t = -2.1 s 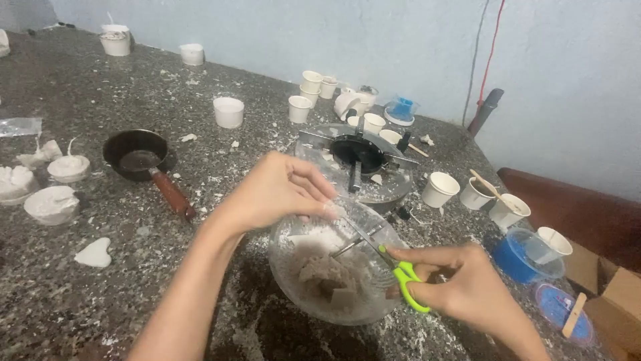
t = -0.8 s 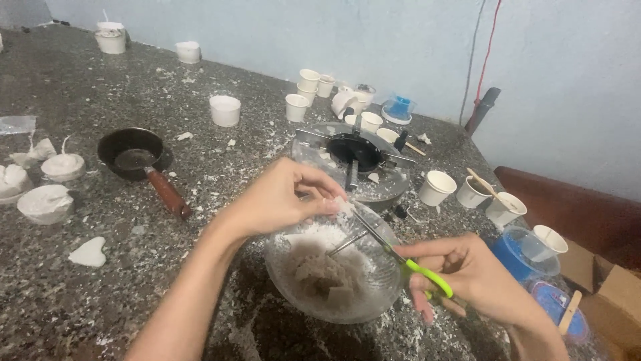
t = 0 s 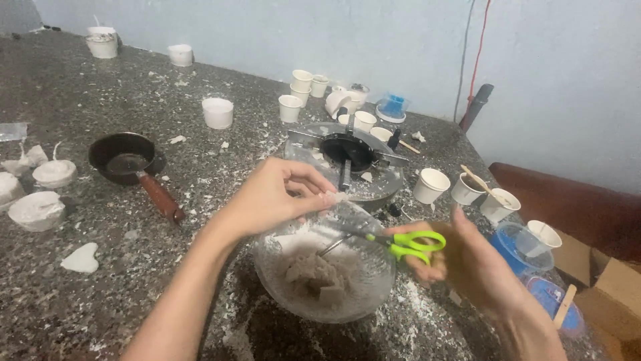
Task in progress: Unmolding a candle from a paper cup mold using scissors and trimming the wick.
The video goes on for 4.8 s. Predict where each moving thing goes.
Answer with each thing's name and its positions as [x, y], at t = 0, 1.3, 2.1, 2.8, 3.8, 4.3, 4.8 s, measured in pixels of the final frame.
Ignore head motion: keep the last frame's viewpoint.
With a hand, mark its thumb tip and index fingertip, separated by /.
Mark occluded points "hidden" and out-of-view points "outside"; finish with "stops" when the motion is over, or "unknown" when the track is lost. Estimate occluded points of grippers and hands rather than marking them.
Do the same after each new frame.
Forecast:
green-handled scissors: [389, 241] [420, 220] [405, 234] [396, 236] [409, 232] [410, 234] [399, 229]
flat white wax piece: [338, 198] [344, 206] [346, 209] [340, 199] [348, 202] [349, 202] [342, 187]
left hand: [334, 205]/[338, 197] [342, 215]/[341, 214] [343, 217]/[343, 217] [337, 204]/[340, 204] [349, 212]/[351, 207] [347, 208]/[347, 205] [342, 194]/[342, 195]
right hand: [456, 207]/[394, 237] [419, 225]/[410, 212] [426, 226]/[397, 220] [410, 238]/[388, 235] [439, 216]/[409, 227] [435, 218]/[408, 229] [399, 243]/[396, 226]

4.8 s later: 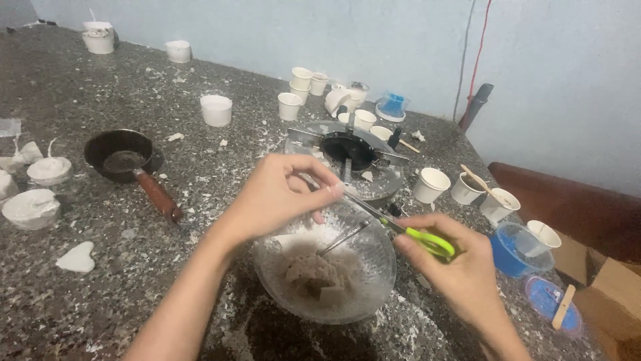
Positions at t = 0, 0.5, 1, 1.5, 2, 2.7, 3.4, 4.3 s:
green-handled scissors: [401, 230] [401, 223] [401, 226] [402, 227] [400, 228] [404, 230] [418, 210] [428, 216]
left hand: [343, 194]/[343, 196] [334, 182]/[342, 180] [332, 185]/[338, 185] [338, 194]/[343, 197] [331, 190]/[339, 189] [345, 203]/[348, 197] [340, 195]/[341, 191] [317, 213]/[340, 202]
right hand: [400, 244]/[397, 227] [416, 232]/[403, 220] [417, 233]/[404, 223] [421, 235]/[406, 227] [415, 235]/[402, 226] [421, 229]/[402, 225] [449, 211]/[407, 213] [421, 237]/[429, 204]

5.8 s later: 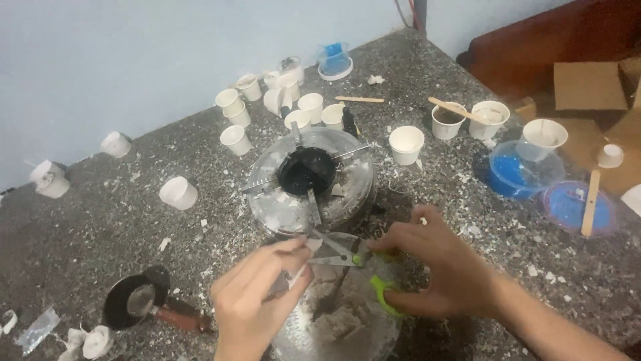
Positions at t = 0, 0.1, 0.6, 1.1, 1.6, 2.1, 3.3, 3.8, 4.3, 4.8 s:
green-handled scissors: [365, 265] [365, 267] [362, 271] [361, 278] [368, 275] [364, 272] [363, 267] [365, 268] [365, 261] [365, 257]
flat white wax piece: [306, 256] [308, 254] [299, 273] [285, 277] [293, 265] [312, 254] [295, 272] [292, 262] [309, 255] [295, 255]
left hand: [307, 262]/[305, 272] [310, 266]/[307, 267] [306, 273]/[303, 276] [295, 275]/[293, 279] [299, 263]/[296, 258] [309, 270]/[311, 257] [286, 268]/[293, 248] [307, 259]/[298, 253] [314, 268]/[310, 246] [303, 257]/[299, 247]
right hand: [383, 293]/[368, 253] [380, 297]/[370, 261] [381, 288]/[374, 270] [381, 292]/[380, 286] [386, 298]/[376, 267] [380, 298]/[369, 257] [380, 281]/[365, 253] [378, 289]/[365, 257] [380, 283]/[369, 248] [376, 276]/[368, 249]

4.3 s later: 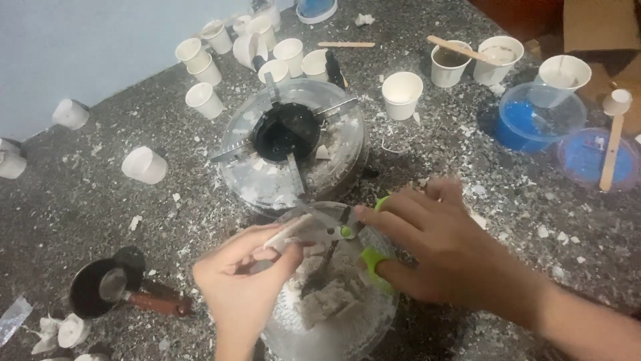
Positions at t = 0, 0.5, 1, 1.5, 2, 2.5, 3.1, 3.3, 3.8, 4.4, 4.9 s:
green-handled scissors: [355, 235] [354, 231] [361, 223] [363, 224] [362, 227] [356, 237] [362, 244] [359, 244] [356, 244] [370, 279] [365, 264]
flat white wax piece: [289, 233] [271, 233] [267, 215] [294, 206] [293, 214] [289, 220] [294, 228] [302, 227] [293, 230] [296, 256] [300, 247]
left hand: [295, 246]/[289, 222] [282, 235]/[276, 224] [287, 217]/[271, 259] [290, 224]/[292, 191] [292, 234]/[285, 199] [286, 233]/[298, 211] [285, 243]/[300, 227] [296, 247]/[317, 241] [289, 244]/[301, 232] [276, 249]/[294, 244] [295, 261]/[307, 249]
right hand: [373, 258]/[359, 221] [368, 250]/[358, 222] [378, 250]/[367, 217] [376, 257]/[366, 216] [371, 251]/[362, 219] [375, 259]/[358, 233] [378, 273]/[365, 243] [380, 261]/[361, 241] [382, 253]/[361, 235] [390, 302]/[367, 282] [390, 279]/[365, 267]

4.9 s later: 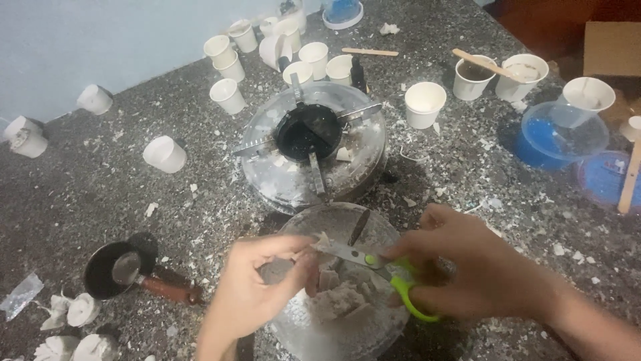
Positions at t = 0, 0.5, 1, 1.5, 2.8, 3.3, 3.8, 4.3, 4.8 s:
green-handled scissors: [382, 266] [392, 280] [390, 278] [385, 277] [391, 275] [388, 262] [404, 265] [396, 258] [386, 265]
flat white wax piece: [319, 244] [306, 248] [310, 244] [314, 255] [320, 239] [318, 224] [320, 227] [322, 230] [324, 233]
left hand: [314, 257]/[326, 247] [300, 244]/[311, 241] [304, 247]/[315, 241] [307, 257]/[326, 269] [310, 247]/[325, 241] [311, 240]/[327, 229] [285, 223]/[285, 192] [287, 227]/[284, 212] [321, 245]/[315, 241]
right hand: [406, 283]/[383, 268] [404, 308]/[382, 289] [396, 320]/[388, 285] [397, 302]/[376, 290] [402, 316]/[383, 287] [400, 301]/[385, 269] [412, 309]/[401, 270] [404, 297]/[395, 261] [392, 309]/[382, 270]

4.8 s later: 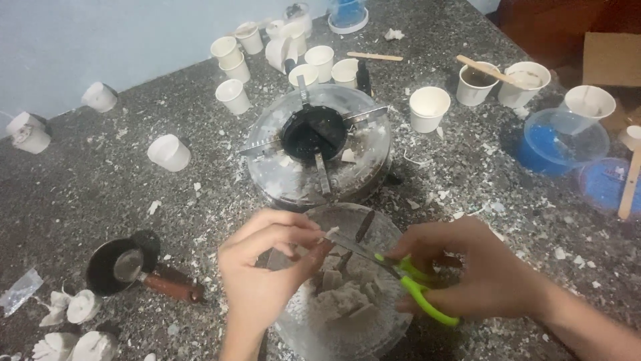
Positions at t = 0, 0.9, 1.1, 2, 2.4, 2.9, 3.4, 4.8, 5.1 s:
green-handled scissors: [391, 267] [384, 270] [387, 266] [389, 260] [390, 263] [388, 280] [395, 263] [363, 276] [313, 298]
flat white wax piece: [330, 234] [311, 232] [314, 228] [324, 228] [321, 225] [300, 241] [314, 226] hidden hidden
left hand: [327, 245]/[321, 241] [307, 231]/[314, 230] [309, 230]/[316, 230] [322, 235]/[324, 244] [317, 228]/[321, 230] [295, 233]/[311, 245] [319, 236]/[325, 235] [303, 244]/[310, 268] [288, 232]/[279, 280]
right hand: [396, 310]/[387, 271] [405, 283]/[382, 271] [400, 289]/[384, 272] [398, 290]/[386, 263] [397, 296]/[388, 269] [404, 304]/[378, 281] [399, 274]/[387, 267] [475, 227]/[431, 229] [569, 78]/[554, 56]

